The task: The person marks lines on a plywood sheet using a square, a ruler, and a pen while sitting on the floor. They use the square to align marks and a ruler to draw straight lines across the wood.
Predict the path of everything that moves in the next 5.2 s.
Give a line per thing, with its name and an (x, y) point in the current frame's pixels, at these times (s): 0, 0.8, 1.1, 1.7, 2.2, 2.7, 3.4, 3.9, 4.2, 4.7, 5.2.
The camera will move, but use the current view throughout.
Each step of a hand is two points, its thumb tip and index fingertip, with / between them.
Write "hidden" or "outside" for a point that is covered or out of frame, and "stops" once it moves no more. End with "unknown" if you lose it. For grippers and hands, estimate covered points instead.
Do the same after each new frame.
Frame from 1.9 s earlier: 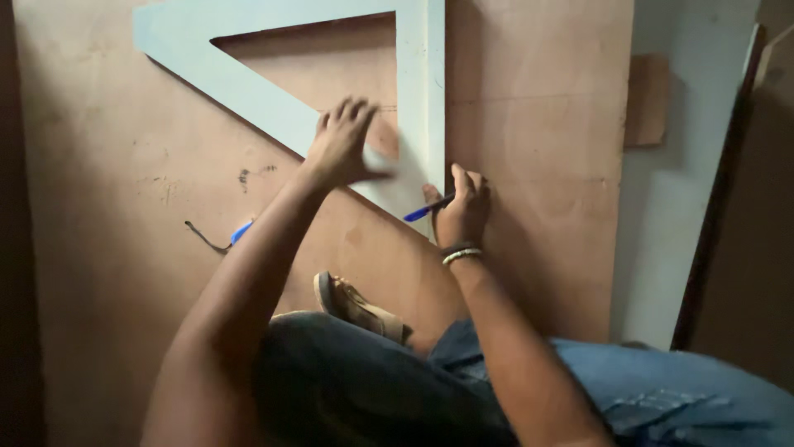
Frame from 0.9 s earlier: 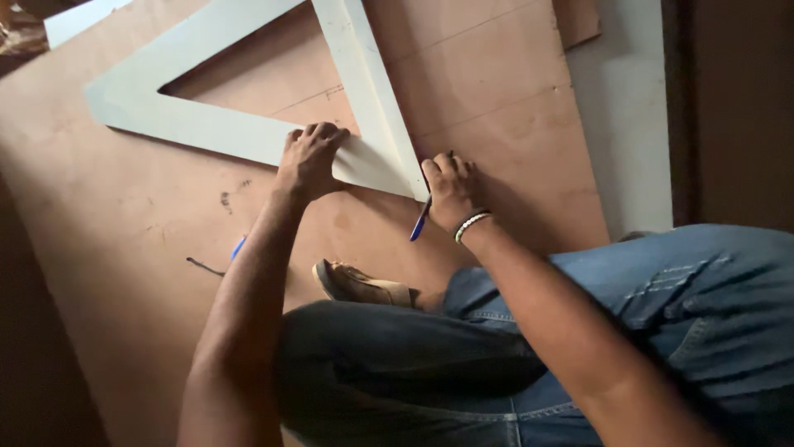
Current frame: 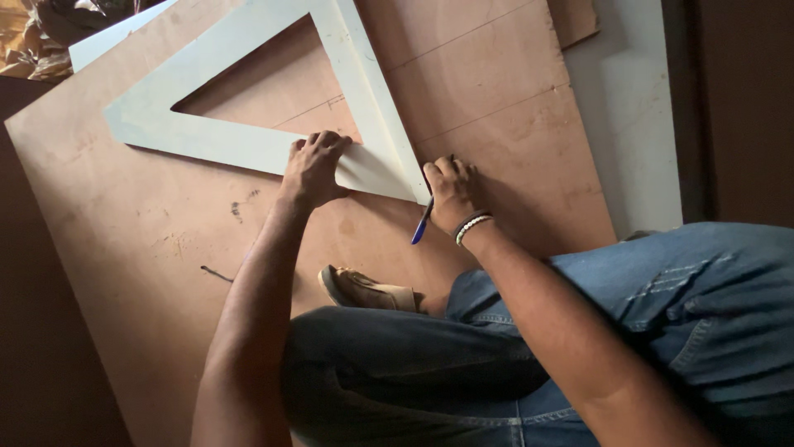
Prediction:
large white triangular set square: (248, 147) (250, 144) (251, 142) (251, 137) (248, 138) (247, 136) (247, 137) (247, 137) (248, 137) (249, 137) (243, 124)
blue-capped ballpoint pen: (426, 217) (425, 220) (426, 220) (428, 218) (427, 219) (427, 219) (429, 218) (430, 219) (431, 217) (432, 208) (480, 78)
left hand: (349, 193)/(349, 142) (325, 185)/(338, 136) (324, 182)/(339, 136) (324, 172)/(340, 131) (323, 177)/(339, 131) (323, 174)/(339, 131) (324, 176)/(340, 130) (324, 174)/(340, 130) (324, 169)/(341, 130) (334, 174)/(335, 114) (380, 64)/(345, 53)
right hand: (438, 188)/(429, 179) (427, 197)/(429, 179) (428, 198)/(431, 180) (430, 194)/(431, 179) (434, 192)/(432, 181) (431, 194)/(431, 180) (431, 194)/(431, 180) (430, 194)/(431, 180) (431, 195)/(432, 180) (413, 201)/(430, 172) (453, 51)/(448, 68)

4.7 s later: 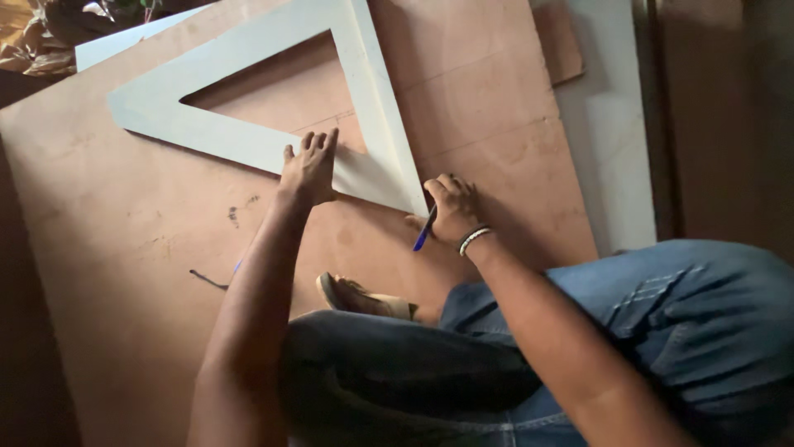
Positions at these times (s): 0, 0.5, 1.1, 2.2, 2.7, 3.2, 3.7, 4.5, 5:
large white triangular set square: (253, 145) (247, 132) (246, 131) (246, 131) (246, 131) (246, 131) (246, 131) (243, 142) (201, 172)
blue-capped ballpoint pen: (429, 223) (479, 103) (408, 49) (420, 116) (406, 37) (437, 145) (408, 16) (496, 228) (557, 199)
left hand: (333, 186)/(337, 129) (384, 84)/(350, 71) (376, 89)/(355, 71) (377, 84)/(357, 68) (377, 85)/(358, 68) (378, 82)/(358, 66) (377, 83)/(358, 67) (403, 106)/(358, 79) (342, 143)/(309, 119)
right hand: (411, 216)/(428, 189) (455, 76)/(449, 91) (396, 50)/(395, 45) (413, 129)/(414, 127) (398, 46)/(388, 38) (427, 151)/(425, 151) (396, 26)/(389, 31) (484, 236)/(479, 231) (550, 215)/(543, 213)

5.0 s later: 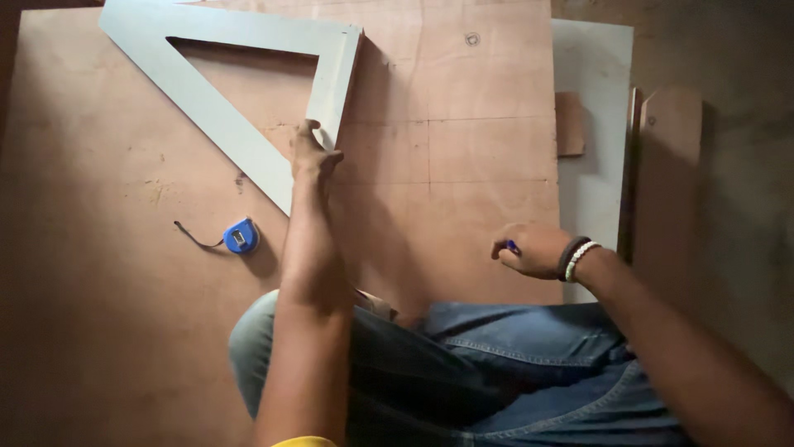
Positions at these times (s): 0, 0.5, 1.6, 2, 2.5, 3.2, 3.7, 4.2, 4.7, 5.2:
large white triangular set square: (218, 120) (251, 136) stops
blue-capped ballpoint pen: (511, 247) (520, 259) (518, 220) (612, 123) (590, 145) (590, 151) (601, 138) (507, 160) (504, 167) (499, 165)
blue tape measure with black strap: (241, 236) hidden (490, 235) (418, 156) (417, 162) (411, 170) (415, 173) stops
left hand: (340, 157)/(318, 127) (308, 164)/(290, 157) (504, 244)/(498, 220) (426, 165)/(417, 152) (408, 172)/(411, 158) (405, 168)/(404, 167) (406, 170)/(408, 170) stops
right hand: (503, 257)/(497, 257) (517, 264)/(523, 267) (502, 237)/(502, 233) (592, 134)/(591, 131) (578, 150)/(577, 148) (575, 158)/(579, 157) (592, 135)/(593, 140) (500, 148)/(499, 153) (473, 168)/(474, 166) (467, 168)/(472, 167)

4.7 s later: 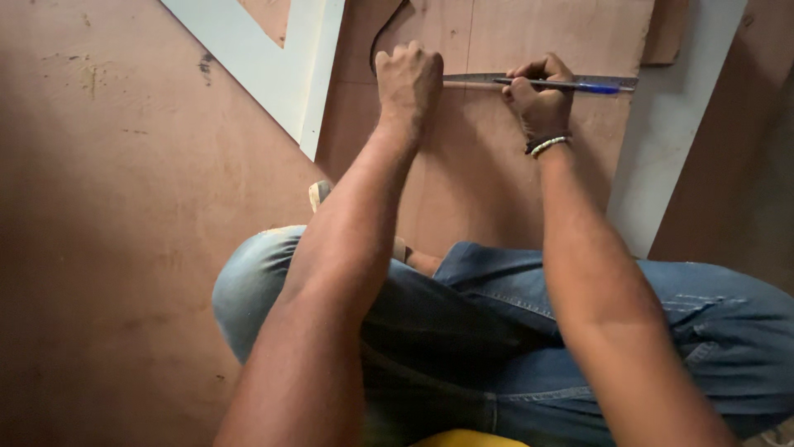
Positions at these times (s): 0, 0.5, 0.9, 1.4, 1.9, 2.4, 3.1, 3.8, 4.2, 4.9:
blue-capped ballpoint pen: (558, 84) (552, 80) (552, 81) (551, 81) (553, 78) (582, 77) (576, 80) (576, 84) (579, 81) (589, 88)
right hand: (518, 79)/(520, 77) (509, 78)/(517, 78) (509, 80)/(516, 80) (509, 81)/(516, 79) (515, 78)/(520, 80) (543, 76)/(550, 71) (535, 79)/(544, 78) (534, 82)/(543, 82) (536, 80)/(544, 81) (553, 83)/(561, 82)

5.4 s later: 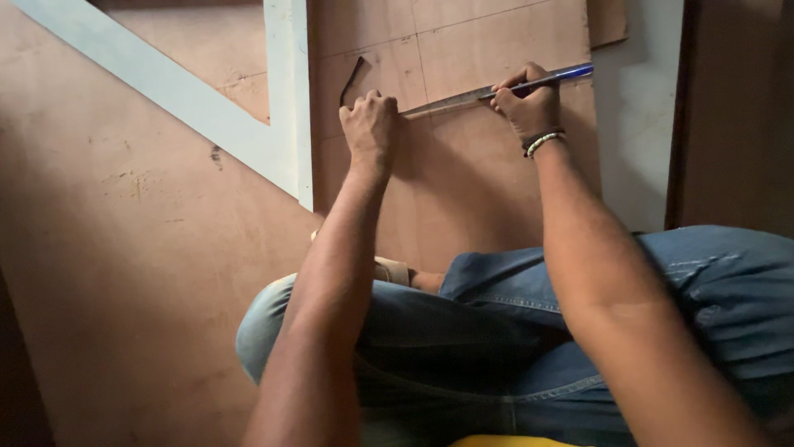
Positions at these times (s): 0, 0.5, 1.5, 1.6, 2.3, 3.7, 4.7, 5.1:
blue-capped ballpoint pen: (538, 82) (538, 83) (557, 82) (558, 82) (571, 80) (572, 84) (593, 81) (591, 82)
right hand: (500, 89)/(508, 85) (499, 91)/(507, 89) (518, 83)/(527, 84) (519, 83)/(527, 84) (536, 80)/(542, 85) (534, 83)/(542, 86) (559, 73)/(565, 77) (552, 78)/(560, 81)

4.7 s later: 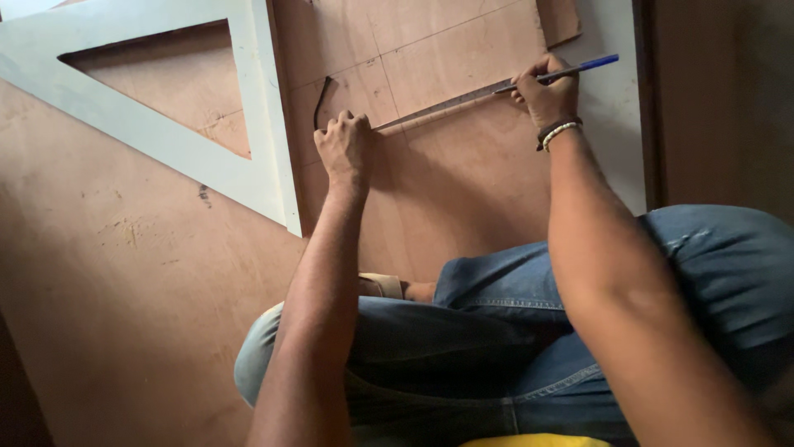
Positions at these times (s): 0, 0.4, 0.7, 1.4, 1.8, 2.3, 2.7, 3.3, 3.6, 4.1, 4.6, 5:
blue-capped ballpoint pen: (557, 75) (554, 76) (555, 75) (567, 72) (579, 71) (571, 73) (571, 74) (570, 71) (583, 64) stops
right hand: (522, 71)/(529, 74) (516, 77)/(525, 79) (516, 77)/(527, 80) (535, 74)/(538, 79) (536, 70)/(541, 73) (528, 77)/(533, 79) (529, 77)/(531, 79) (530, 76)/(533, 79) (546, 68)/(549, 75) (543, 74)/(549, 71) stops

